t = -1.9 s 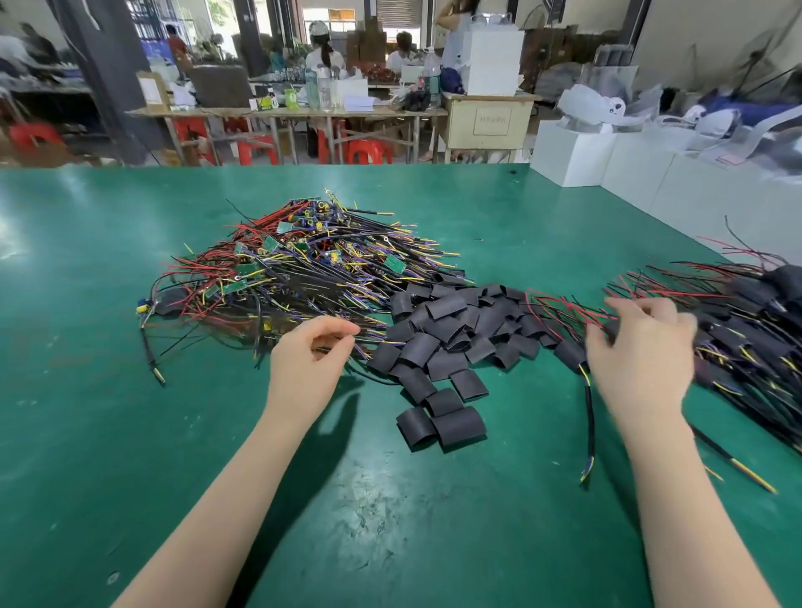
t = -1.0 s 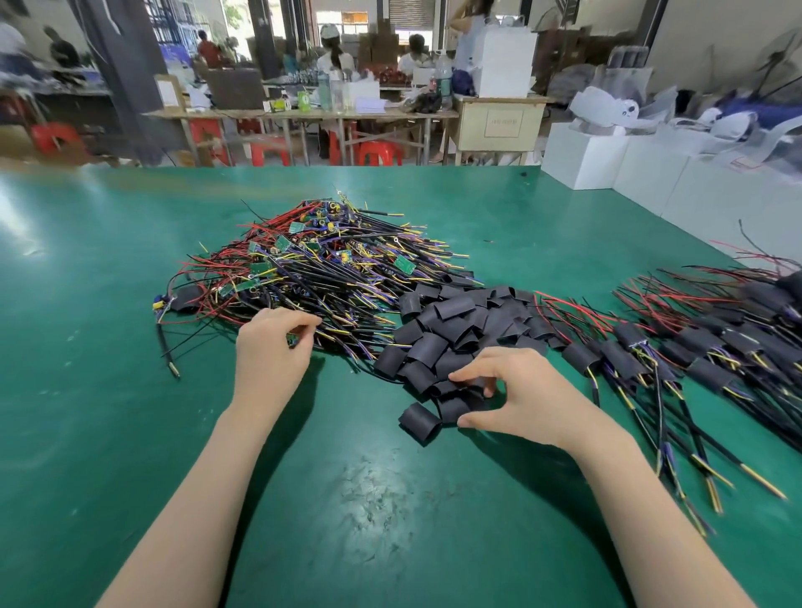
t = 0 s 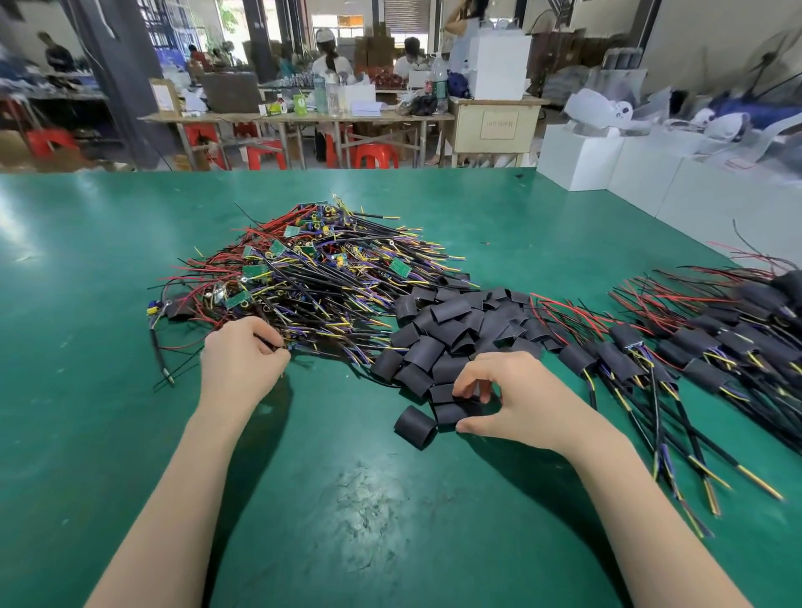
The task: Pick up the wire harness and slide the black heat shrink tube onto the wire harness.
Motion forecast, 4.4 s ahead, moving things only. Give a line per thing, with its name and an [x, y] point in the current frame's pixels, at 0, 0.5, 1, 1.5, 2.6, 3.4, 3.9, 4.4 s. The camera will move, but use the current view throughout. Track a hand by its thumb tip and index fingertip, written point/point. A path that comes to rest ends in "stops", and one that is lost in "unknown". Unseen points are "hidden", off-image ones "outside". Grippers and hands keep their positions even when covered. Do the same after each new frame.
black heat shrink tube: [471, 401] [473, 402] [476, 404] [468, 369] [464, 364] [451, 358] [443, 367] [442, 378]
wire harness with green circuit board: hidden [247, 306] [250, 302] [286, 335] [324, 356] [390, 388] [406, 366] [403, 371]
left hand: [276, 351]/[284, 347] [271, 296]/[267, 284] [264, 288]/[270, 288] [311, 318]/[324, 323] [353, 344]/[360, 351] [407, 410]/[408, 355] [398, 387]/[400, 364] [397, 386]/[400, 359]
right hand: [455, 426]/[459, 399] [454, 431]/[464, 402] [456, 431]/[472, 406] [466, 392]/[468, 361] [464, 383]/[467, 352] [451, 375]/[452, 346] [445, 383]/[442, 352] [436, 398]/[440, 367]

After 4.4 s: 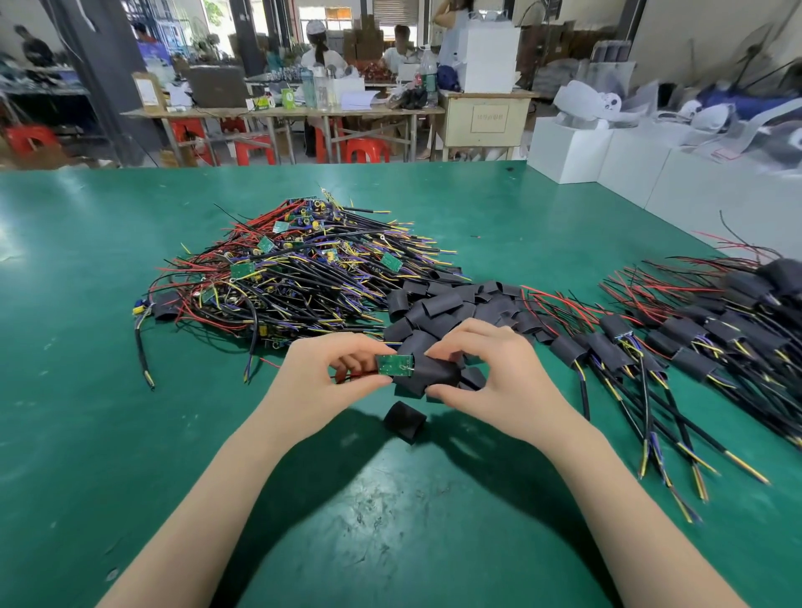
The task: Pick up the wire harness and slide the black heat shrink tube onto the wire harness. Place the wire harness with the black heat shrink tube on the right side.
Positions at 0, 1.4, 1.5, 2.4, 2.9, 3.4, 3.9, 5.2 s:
black heat shrink tube: [434, 371] [423, 370] [424, 369] [490, 323] [573, 334] [586, 346] stops
wire harness with green circuit board: [395, 365] [406, 365] [407, 364] [489, 323] [573, 334] [588, 348] stops
black heat shrink tube: hidden hidden hidden hidden [502, 354] [499, 364] [494, 370] [499, 373]
left hand: [388, 380]/[391, 353] [391, 378]/[398, 352] [391, 375]/[400, 350] [349, 335]/[358, 324] [341, 333]/[351, 325] [272, 356]/[263, 306] [230, 323]/[226, 307] [244, 279]/[253, 260]
right hand: [428, 391]/[432, 360] [423, 388]/[417, 353] [421, 387]/[416, 352] [484, 333]/[486, 305] [555, 338]/[569, 313] [517, 367]/[494, 348] [491, 374]/[498, 365] [487, 376]/[487, 341]

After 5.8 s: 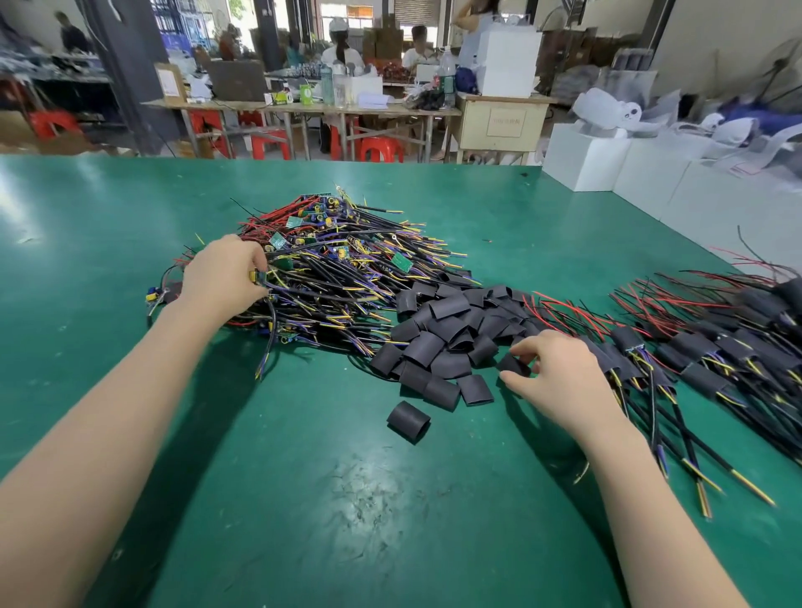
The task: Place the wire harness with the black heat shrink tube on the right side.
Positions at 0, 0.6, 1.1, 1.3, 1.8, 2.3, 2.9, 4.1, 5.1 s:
wire harness with green circuit board: [257, 273] [293, 295] [302, 331] [303, 332] [309, 340] [312, 343] [324, 346] [396, 364] [401, 369]
black heat shrink tube: [514, 366] [495, 343] [436, 377] stops
black heat shrink tube: [475, 390] [475, 390] [475, 390] [472, 383] [478, 385] [486, 375] [482, 355] [425, 373] [423, 378]
left hand: [263, 290]/[261, 270] [316, 304]/[312, 289] [325, 340]/[324, 323] [325, 341]/[324, 323] [328, 351]/[326, 329] [331, 356]/[331, 337] [340, 363]/[342, 342] [388, 377]/[389, 361] [391, 374]/[395, 362]
right hand: [504, 370]/[509, 355] [486, 350]/[490, 342] [478, 371]/[476, 362] [466, 385]/[457, 373] [463, 391]/[486, 373] [483, 383]/[487, 373] [482, 369]/[481, 349] [424, 387]/[423, 361] [422, 396]/[413, 366]

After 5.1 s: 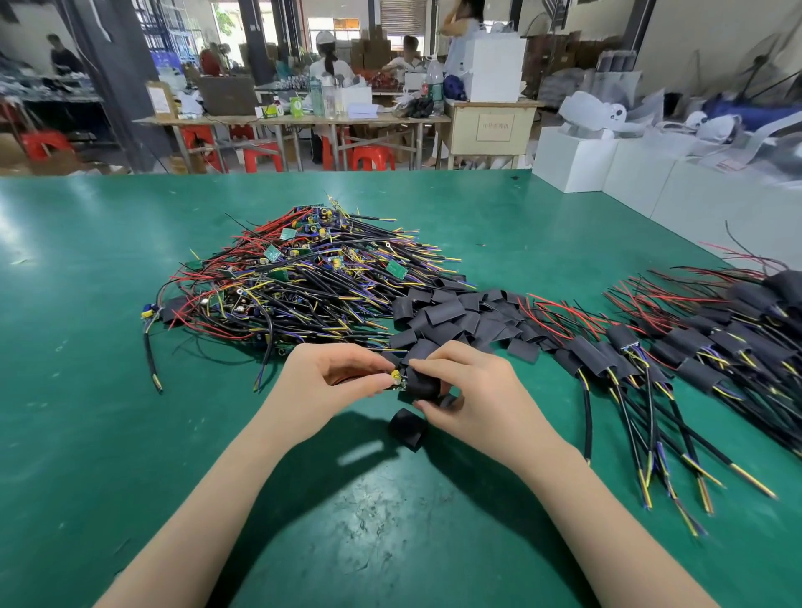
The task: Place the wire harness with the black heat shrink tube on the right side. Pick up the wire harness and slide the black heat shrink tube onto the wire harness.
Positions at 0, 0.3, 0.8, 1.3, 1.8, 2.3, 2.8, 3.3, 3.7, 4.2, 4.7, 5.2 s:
wire harness with green circuit board: [399, 377] [400, 381] [397, 380] [404, 385] [403, 386] [408, 382] [596, 311] [621, 338] stops
black heat shrink tube: [421, 385] [417, 387] [415, 386] [412, 388] [412, 388] [410, 382] [596, 311] [621, 336] stops
black heat shrink tube: hidden hidden hidden hidden hidden hidden hidden hidden [446, 384] [477, 367] [463, 391] [469, 392]
left hand: [389, 383]/[392, 370] [391, 391]/[394, 374] [387, 387]/[384, 374] [390, 390]/[392, 372] [382, 390]/[385, 373] [387, 385]/[384, 374] [337, 332]/[344, 327] [266, 328]/[262, 308] [260, 336]/[257, 322] [292, 320]/[294, 348] [284, 334]/[264, 291] [244, 319]/[222, 302]
right hand: [421, 403]/[411, 373] [415, 408]/[405, 377] [414, 405]/[408, 372] [411, 406]/[400, 372] [404, 401]/[432, 400] [407, 400]/[419, 388] [593, 308]/[603, 313] [505, 334]/[507, 327] [430, 393]/[425, 367] [476, 374]/[461, 359] [476, 400]/[455, 379] [464, 398]/[469, 376]

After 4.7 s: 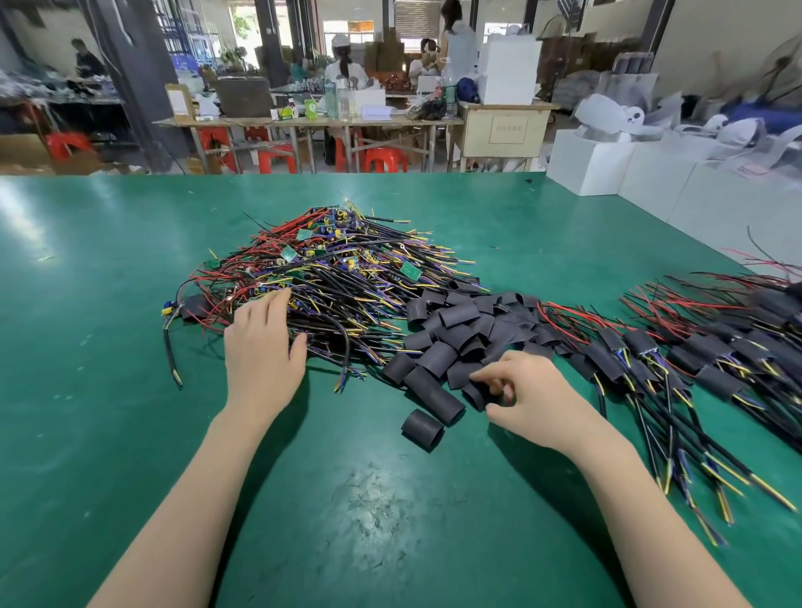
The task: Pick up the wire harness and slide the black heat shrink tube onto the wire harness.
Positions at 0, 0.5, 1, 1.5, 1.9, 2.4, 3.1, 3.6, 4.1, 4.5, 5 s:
wire harness with green circuit board: [253, 301] [257, 304] [253, 307] [260, 303] [250, 286] [244, 282] [264, 337] [272, 343] [280, 349] [263, 311] [278, 310]
black heat shrink tube: [477, 394] [483, 394] [484, 391] [484, 390] [476, 377] [477, 370] [440, 363] [442, 364] [444, 364] [445, 361] [450, 359]
wire harness with yellow and blue parts: hidden hidden hidden hidden hidden hidden [290, 344] [283, 349] [276, 354] [269, 359] hidden
left hand: [300, 333]/[282, 290] [261, 317]/[240, 301] [258, 309]/[242, 304] [247, 290]/[261, 286] [235, 285]/[238, 280] [235, 284]/[238, 273] [275, 329]/[270, 329] [267, 350]/[253, 273] [300, 363]/[294, 351] [260, 304]/[284, 311] [283, 292]/[305, 305]
right hand: [490, 403]/[469, 381] [478, 400]/[483, 379] [479, 398]/[483, 378] [479, 394]/[487, 384] [477, 385]/[481, 374] [473, 377]/[474, 352] [420, 398]/[421, 336] [435, 386]/[431, 345] [438, 384]/[435, 346] [440, 381]/[438, 345] [446, 374]/[446, 347]

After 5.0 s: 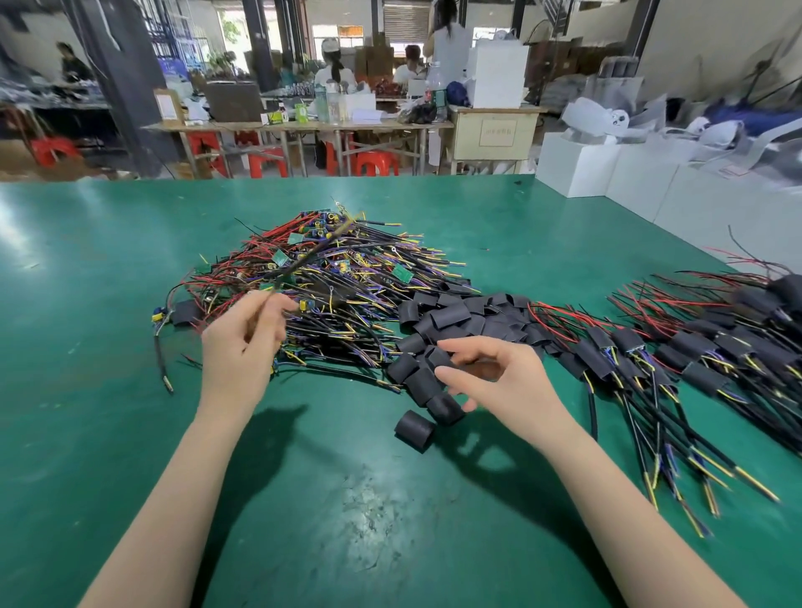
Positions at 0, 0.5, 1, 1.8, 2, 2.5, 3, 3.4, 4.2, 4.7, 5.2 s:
wire harness with green circuit board: [269, 313] [303, 358] [299, 364] [326, 373] [374, 385] [395, 372] [405, 372] [400, 372] [394, 371] [398, 379] [402, 377]
black heat shrink tube: [441, 360] [474, 339] [473, 347] [454, 373] [433, 384] [443, 374] [431, 374] [427, 377] [417, 374] [422, 381] [421, 381]
left hand: [274, 296]/[296, 309] [328, 324]/[322, 359] [324, 318]/[316, 358] [362, 355]/[343, 389] [411, 385]/[404, 393] [394, 387]/[399, 365] [397, 378]/[399, 370] [393, 370]/[397, 368] [381, 371]/[387, 360] [387, 380]/[390, 373] [393, 389]/[396, 371]
right hand: [438, 374]/[438, 348] [466, 349]/[475, 339] [471, 359]/[474, 344] [455, 382]/[458, 367] [435, 396]/[437, 378] [443, 387]/[445, 365] [433, 387]/[428, 361] [428, 395]/[424, 365] [422, 395]/[415, 367] [428, 395]/[422, 373] [424, 398]/[413, 370]

